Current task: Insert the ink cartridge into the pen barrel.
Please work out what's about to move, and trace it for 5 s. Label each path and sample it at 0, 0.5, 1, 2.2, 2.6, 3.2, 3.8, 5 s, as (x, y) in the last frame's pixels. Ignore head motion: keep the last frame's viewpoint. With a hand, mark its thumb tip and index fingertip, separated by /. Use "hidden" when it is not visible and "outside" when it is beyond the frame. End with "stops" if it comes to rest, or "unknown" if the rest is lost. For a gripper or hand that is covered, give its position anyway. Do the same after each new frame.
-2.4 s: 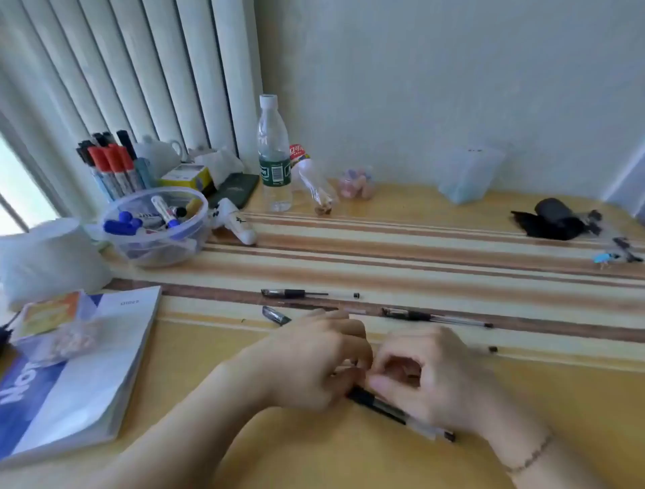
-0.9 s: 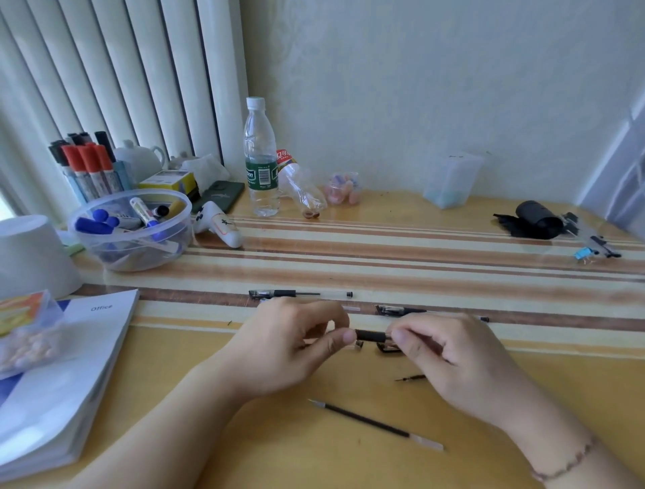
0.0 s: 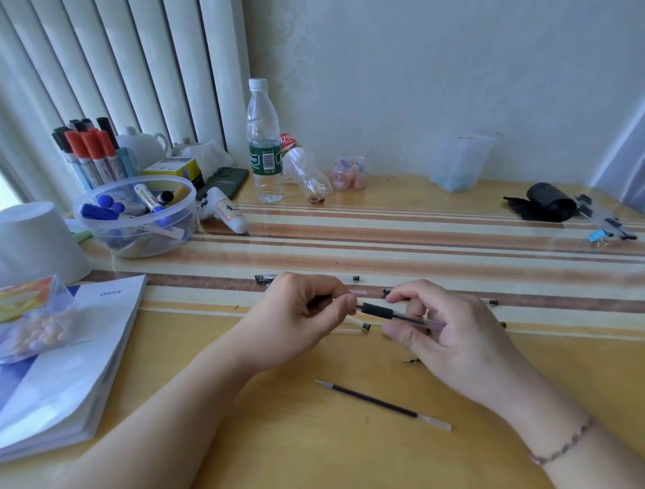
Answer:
clear pen barrel with black grip: (401, 317) (481, 279) (415, 374) (399, 392) (406, 375) hidden hidden (426, 332)
black ink cartridge: (381, 404) (381, 404) (381, 404) (348, 392) (379, 398) hidden hidden (390, 323)
black ink cartridge: hidden (388, 291) (356, 377) (365, 375) stops
pen cap with black clip: (319, 300) (300, 283) (287, 281) (312, 308) (306, 305) hidden hidden (322, 313)
left hand: (354, 296)/(350, 317) (330, 282)/(331, 299) (326, 274)/(322, 291) (347, 324)/(341, 322) (344, 314)/(348, 315) unknown
right hand: (385, 329)/(386, 304) (442, 289)/(433, 289) (392, 392)/(411, 400) (376, 411)/(399, 396) (404, 377)/(409, 381) unknown

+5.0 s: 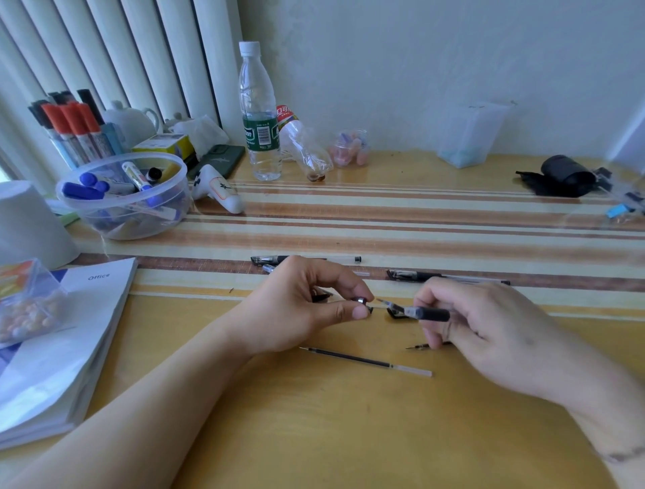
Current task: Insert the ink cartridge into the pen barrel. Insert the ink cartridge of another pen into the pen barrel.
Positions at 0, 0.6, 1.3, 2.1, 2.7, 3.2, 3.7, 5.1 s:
clear pen barrel with black grip: (433, 315) (433, 326) (457, 256) (431, 301) (402, 308) (392, 311) (414, 291) (372, 365)
black ink cartridge: (395, 307) (384, 316) (384, 261) (374, 295) hidden hidden hidden hidden
pen cap with black clip: (321, 295) (327, 302) (295, 271) (311, 290) (324, 296) (324, 301) (327, 280) (314, 356)
small metal pen tip: (361, 301) (356, 308) (335, 269) (347, 287) (355, 302) (357, 308) (361, 281) hidden
left hand: (365, 312)/(368, 303) (367, 316)/(367, 311) (335, 272)/(333, 276) (348, 296)/(349, 288) (368, 314)/(370, 276) (369, 320)/(364, 303) (331, 287)/(347, 264) (301, 236)/(318, 234)
right hand: (434, 322)/(425, 331) (408, 328)/(404, 323) (458, 258)/(432, 255) (413, 318)/(390, 288) (393, 312)/(395, 312) (398, 303)/(396, 322) (406, 302)/(406, 290) (357, 379)/(356, 363)

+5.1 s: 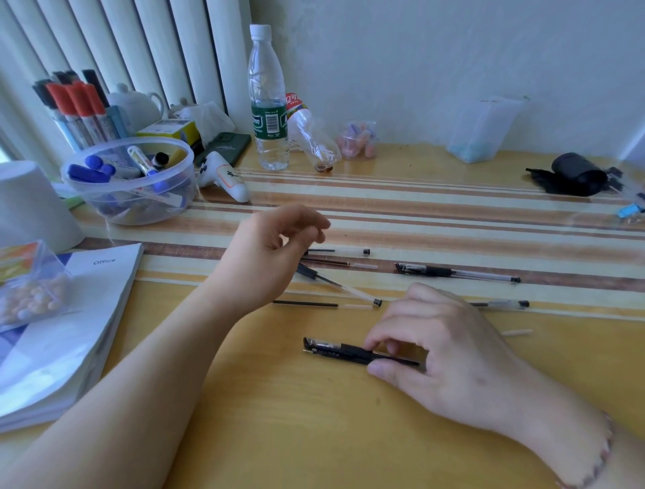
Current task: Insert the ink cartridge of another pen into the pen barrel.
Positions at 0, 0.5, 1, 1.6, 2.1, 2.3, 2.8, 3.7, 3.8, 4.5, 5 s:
clear pen barrel with black grip: (383, 358) (387, 373) stops
clear pen barrel with black grip: (338, 285) (332, 283) (350, 261) (352, 258) (371, 252) (372, 254) (377, 259) (422, 241) (448, 216) (421, 243) (350, 316)
black ink cartridge: (317, 305) (317, 305) (317, 305) (317, 305) (317, 305) (317, 305) (317, 305) (317, 305) (317, 305) (330, 303) (321, 260)
black ink cartridge: hidden hidden hidden hidden hidden hidden hidden (366, 243) (393, 216) (356, 240) (309, 314)
pen cap with black clip: (322, 348) (317, 375) stops
pen cap with black clip: hidden hidden hidden hidden hidden hidden (295, 256) (275, 245) hidden hidden hidden
left hand: (312, 226)/(329, 225) (313, 273)/(329, 267) (320, 252)/(337, 252) (338, 257)/(340, 265) (341, 245)/(328, 261) (338, 246)/(319, 275) (337, 241)/(326, 276) (322, 256)/(312, 259) (321, 288)/(315, 280) (321, 287)/(315, 295) (298, 254)/(297, 266)
right hand: (367, 371)/(366, 355) (377, 334)/(372, 314) (373, 249)/(369, 240) (377, 258)/(364, 260) (390, 244)/(380, 260) (382, 256)/(385, 255) (371, 268)/(384, 263) (409, 250)/(426, 269) (430, 230)/(454, 253) (404, 248)/(409, 267) (342, 323)/(355, 316)

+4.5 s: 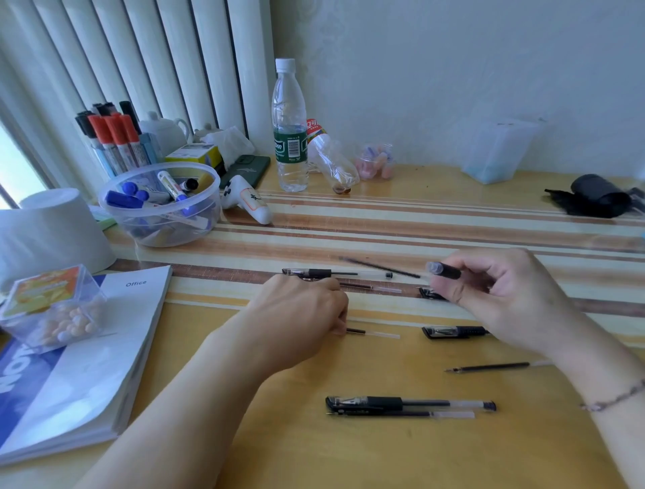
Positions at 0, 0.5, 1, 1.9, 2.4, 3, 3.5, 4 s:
clear pen barrel with black grip: (450, 272) (379, 343) (440, 262) (435, 290) (433, 305) (484, 279) (433, 284) (422, 295)
black ink cartridge: (361, 332) (353, 288) (368, 279) (378, 286) (379, 300) (476, 157) (401, 266) hidden
black ink cartridge: (385, 268) (337, 340) (344, 353) stops
pen cap with black clip: hidden hidden hidden hidden hidden (309, 264) (317, 270) (339, 290)
small metal pen tip: hidden hidden hidden hidden hidden (331, 257) (347, 266) (371, 289)
left hand: (346, 312)/(340, 319) (324, 278)/(323, 291) (327, 274)/(343, 281) (335, 280)/(350, 285) (358, 294)/(364, 287) (352, 266)/(356, 239) (362, 277)/(345, 266) (386, 302)/(374, 285)
right hand: (434, 277)/(436, 295) (371, 350)/(381, 342) (435, 269)/(414, 250) (414, 288)/(394, 275) (407, 301)/(402, 310) (472, 229)/(450, 238) (407, 288)/(394, 267) (395, 302)/(385, 285)

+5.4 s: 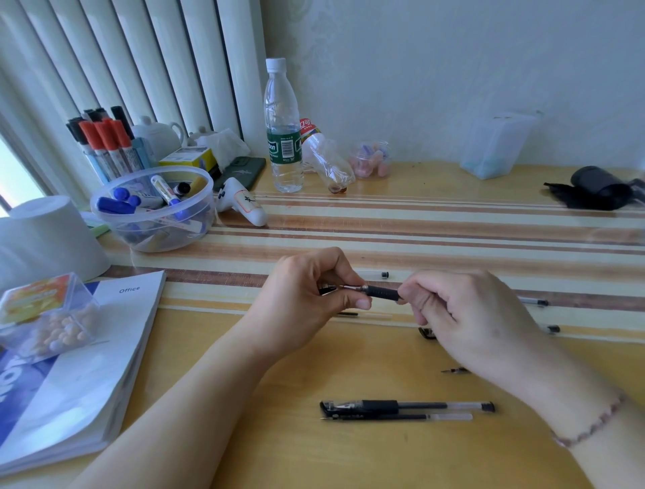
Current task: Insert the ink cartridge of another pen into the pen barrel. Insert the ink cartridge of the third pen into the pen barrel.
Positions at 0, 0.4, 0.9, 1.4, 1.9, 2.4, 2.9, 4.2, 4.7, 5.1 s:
clear pen barrel with black grip: (395, 295) (397, 298) (411, 280) (404, 290) (425, 269) (436, 262) (429, 267) (386, 317) stops
clear pen barrel with black grip: (549, 329) (549, 329) (549, 329) (549, 329) (549, 329) (549, 329) (549, 329) (485, 326) (482, 284) (451, 269)
pen cap with black clip: (328, 289) (328, 293) (340, 276) (346, 288) (374, 260) (384, 247) (378, 254) hidden (302, 314) (302, 314)
pen cap with black clip: (426, 333) (426, 333) (426, 333) (426, 333) (426, 333) (426, 333) (426, 333) (439, 326) (416, 308) (395, 290)
small metal pen tip: (356, 288) (357, 291) (364, 277) hidden hidden hidden hidden hidden hidden hidden
left hand: (374, 300)/(358, 292) (377, 299)/(362, 296) (343, 282)/(352, 266) (361, 288)/(380, 255) (365, 294)/(363, 243) (341, 293)/(350, 286) (342, 302)/(348, 278) (381, 322)/(370, 292) (438, 293)/(425, 295) (406, 267)/(384, 293)
right hand: (397, 291)/(400, 312) (411, 285)/(409, 324) (410, 286)/(407, 277) (404, 291)/(397, 285) (425, 270)/(417, 268) (435, 261)/(430, 259) (427, 270)/(423, 265) (472, 335)/(480, 324) (438, 288)/(437, 307) (435, 271)/(416, 286)

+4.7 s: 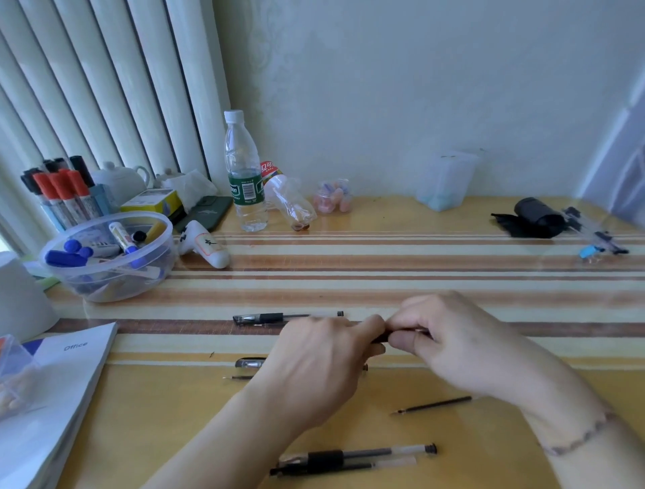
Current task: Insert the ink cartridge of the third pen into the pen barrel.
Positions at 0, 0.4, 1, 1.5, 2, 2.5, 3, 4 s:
clear pen barrel with black grip: (401, 333) (371, 322) (372, 317) (433, 292) (429, 347) (449, 315) (445, 382) (447, 362)
black ink cartridge: (438, 404) (438, 404) (438, 404) (438, 404) (438, 404) (438, 404) (426, 410) (395, 366)
black ink cartridge: hidden hidden hidden (361, 307) (410, 363) (420, 402) stops
pen cap with black clip: (358, 350) (332, 336) (289, 312) (287, 303) (298, 312) (321, 335) (330, 347) (345, 364)
left hand: (378, 335)/(369, 337) (346, 312)/(328, 338) (324, 288)/(310, 332) (314, 285)/(313, 313) (326, 289)/(317, 327) (361, 333)/(350, 338) (373, 354)/(364, 346) (387, 372)/(382, 365)
right hand: (380, 330)/(380, 348) (376, 313)/(361, 328) (358, 333)/(379, 318) (396, 296)/(391, 292) (418, 386)/(422, 367) (427, 357)/(422, 335) (437, 421)/(435, 400) (416, 376)/(416, 371)

